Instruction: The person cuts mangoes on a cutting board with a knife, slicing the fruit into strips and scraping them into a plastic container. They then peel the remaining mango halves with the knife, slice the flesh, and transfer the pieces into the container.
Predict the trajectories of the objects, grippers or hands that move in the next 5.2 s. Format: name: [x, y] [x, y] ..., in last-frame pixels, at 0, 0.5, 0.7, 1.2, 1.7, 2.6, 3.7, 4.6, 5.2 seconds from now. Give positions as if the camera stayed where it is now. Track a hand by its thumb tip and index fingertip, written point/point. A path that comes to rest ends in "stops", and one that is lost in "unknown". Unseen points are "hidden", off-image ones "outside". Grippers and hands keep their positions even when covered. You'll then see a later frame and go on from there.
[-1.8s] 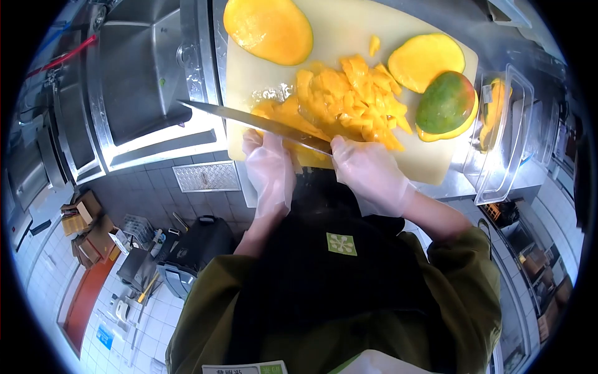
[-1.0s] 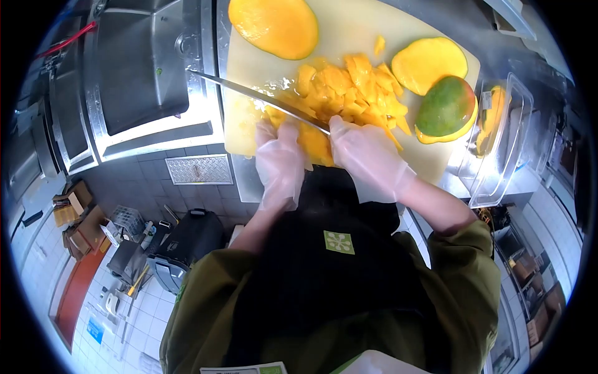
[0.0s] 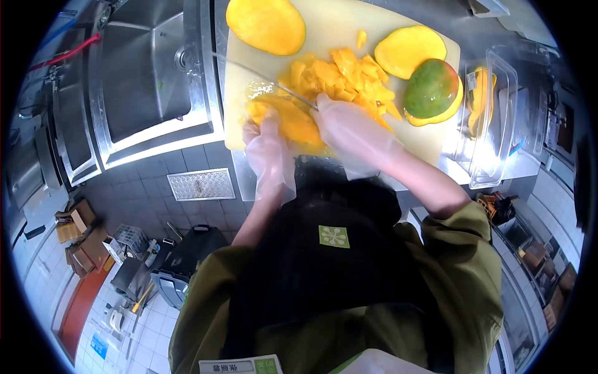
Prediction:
large kitchen knife: [285, 91] [278, 97] [281, 103] [288, 102] [307, 132] [392, 149] [477, 114] [462, 111] [479, 118]
fleshy mango pit: [285, 119] [282, 118] [281, 122] [262, 120] [197, 99] [487, 99] stops
green-skinned mango half: [431, 89] [431, 89] [431, 89] [431, 89] [431, 89] [431, 89] [442, 85] [418, 93] [354, 86]
left hand: [268, 112]/[268, 116] [267, 108]/[267, 118] [261, 111]/[257, 115] [241, 125]/[241, 124] [161, 132]/[179, 107] [522, 119]/[507, 107] [455, 109]/[451, 59] [417, 73]/[418, 59] [275, 43]/[399, 42]
right hand: [323, 119]/[325, 116] [328, 116]/[330, 112] [332, 124]/[332, 120] [333, 131]/[336, 129] [345, 162]/[351, 164] [398, 164]/[394, 163] [462, 157]/[457, 150] [457, 165]/[446, 162] [519, 191]/[526, 187]

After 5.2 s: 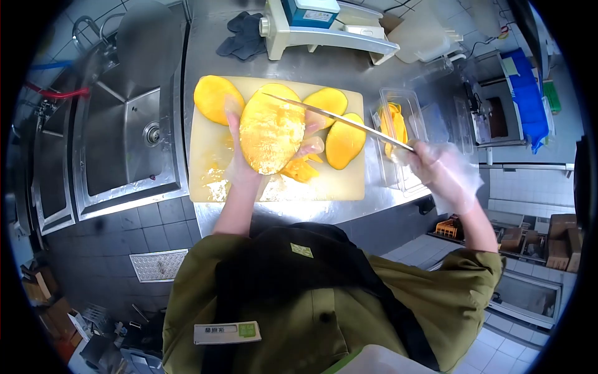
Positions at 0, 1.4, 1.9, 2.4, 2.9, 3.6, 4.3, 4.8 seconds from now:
large kitchen knife: [360, 127] [398, 126] [382, 146] [355, 166] [290, 105] [290, 105] [305, 116] [263, 161]
green-skinned mango half: [272, 129] [280, 142] [269, 138] [264, 129] [262, 132] [256, 142] [242, 154] [244, 165]
left hand: [228, 107]/[292, 98] [264, 118]/[297, 114] [250, 116]/[284, 108] [254, 112]/[273, 102] [254, 140]/[237, 112] [260, 139]/[245, 112] [242, 159]/[238, 138] [254, 170]/[246, 152]
right hand: [411, 157]/[417, 152] [458, 137]/[454, 130] [437, 157]/[443, 152] [398, 186]/[413, 192] [283, 145]/[276, 147] [278, 135]/[261, 121] [297, 147]/[296, 137] [306, 187]/[313, 187]

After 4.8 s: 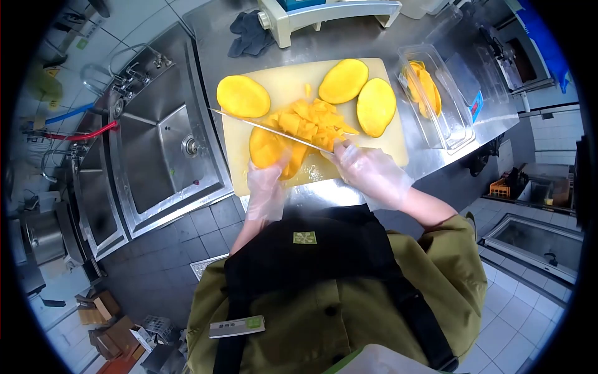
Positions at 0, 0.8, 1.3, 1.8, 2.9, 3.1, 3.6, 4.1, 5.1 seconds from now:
large kitchen knife: [292, 138] [299, 151] [281, 162] [277, 156] [280, 131] [283, 145] [286, 138] [269, 157] [267, 158]
green-skinned mango half: [278, 150] [273, 160] [268, 174] [271, 174] [254, 178] [258, 173] [244, 175] [262, 164] [264, 164]
left hand: [287, 151]/[277, 137] [273, 170]/[270, 152] [273, 177]/[268, 160] [277, 177]/[266, 159] [259, 182]/[253, 166] [264, 179]/[254, 163] [250, 176]/[246, 164] [277, 166]/[273, 176] [277, 168]/[281, 164]
right hand: [343, 158]/[350, 156] [334, 177]/[338, 175] [320, 170]/[316, 165] [319, 164]/[315, 159] [311, 147]/[311, 145] [313, 155]/[312, 153] [314, 156]/[313, 154] [312, 182]/[310, 174] [309, 174]/[306, 167]

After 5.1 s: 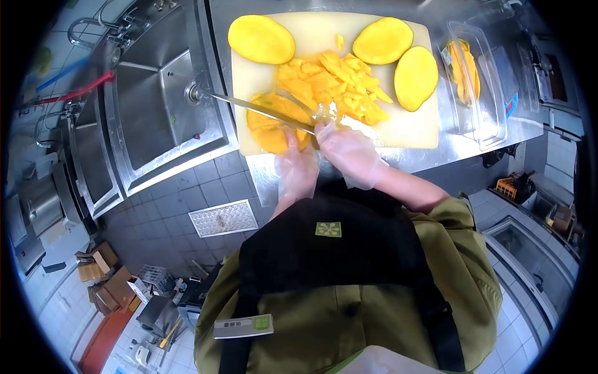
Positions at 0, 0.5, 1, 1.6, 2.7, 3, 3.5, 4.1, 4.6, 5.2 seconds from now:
large kitchen knife: [285, 119] [291, 98] [283, 114] [301, 86] [277, 115] [294, 97] [278, 115] [283, 103] [273, 107] [277, 109]
green-skinned mango half: [278, 122] [283, 124] [280, 125] [271, 132] [268, 130] [263, 131] [266, 131] [255, 127] [264, 129] [257, 116]
left hand: [294, 129]/[298, 124] [307, 137]/[297, 130] [293, 132]/[303, 126] [250, 120]/[257, 107] [286, 147]/[274, 135] [277, 151]/[262, 139] [258, 141]/[258, 133] [246, 127]/[247, 118] [258, 132]/[257, 119] [255, 122]/[253, 109]
right hand: [332, 141]/[329, 133] [326, 125]/[328, 120] [325, 130]/[325, 127] [329, 106]/[336, 108] [321, 138]/[320, 128] [326, 120]/[328, 117] [328, 136]/[326, 128] [330, 124]/[328, 119] [320, 122]/[316, 115] [327, 133]/[325, 124]

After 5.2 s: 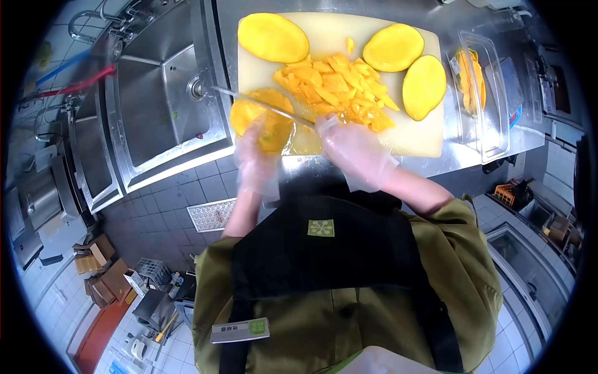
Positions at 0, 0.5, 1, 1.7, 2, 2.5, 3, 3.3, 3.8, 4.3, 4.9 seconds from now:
large kitchen knife: [285, 114] [287, 109] [290, 103] [296, 121] [286, 121] [304, 102] [297, 114] [310, 100] [312, 104] [300, 106] [273, 135]
green-skinned mango half: [263, 120] [282, 126] [283, 130] [272, 128] [280, 130] [281, 132] [283, 135] [276, 138] [275, 135] [276, 124] [284, 138]
left hand: [261, 126]/[259, 111] [285, 130]/[290, 117] [284, 136]/[284, 122] [279, 135]/[282, 120] [302, 138]/[300, 128] [297, 141]/[291, 128] [300, 145]/[295, 131] [284, 148]/[281, 133] [288, 146]/[288, 139] [278, 138]/[275, 132] [287, 149]/[285, 139]
right hand: [334, 140]/[333, 131] [329, 134]/[329, 128] [323, 126]/[324, 123] [334, 144]/[336, 138] [336, 145]/[335, 140] [342, 132]/[341, 125] [336, 135]/[337, 129] [342, 130]/[343, 128] [349, 135]/[351, 132] [335, 138]/[343, 134] [335, 150]/[332, 139]

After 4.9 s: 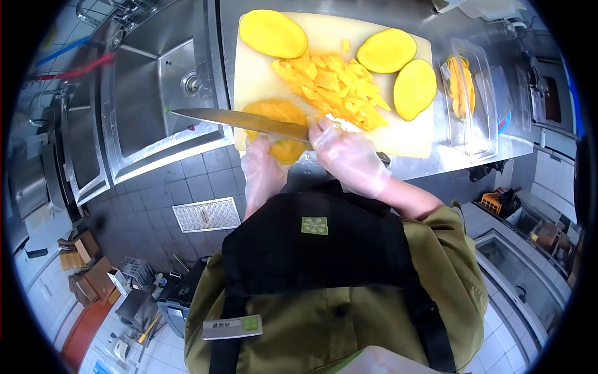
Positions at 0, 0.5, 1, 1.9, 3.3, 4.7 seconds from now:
large kitchen knife: [266, 125] [294, 94] [273, 109] [301, 88] [295, 93] [352, 111]
green-skinned mango half: [277, 130] [273, 130] [262, 120] [259, 128] [267, 131] [478, 97]
left hand: [279, 141]/[277, 131] [288, 152]/[277, 142] [281, 146]/[271, 135] [273, 145]/[260, 128] [250, 143]/[259, 131] [494, 82]/[476, 85]
right hand: [327, 143]/[324, 133] [328, 125]/[327, 119] [333, 133]/[331, 127] [325, 132]/[326, 128] [328, 118]/[331, 119] [370, 133]/[362, 131]

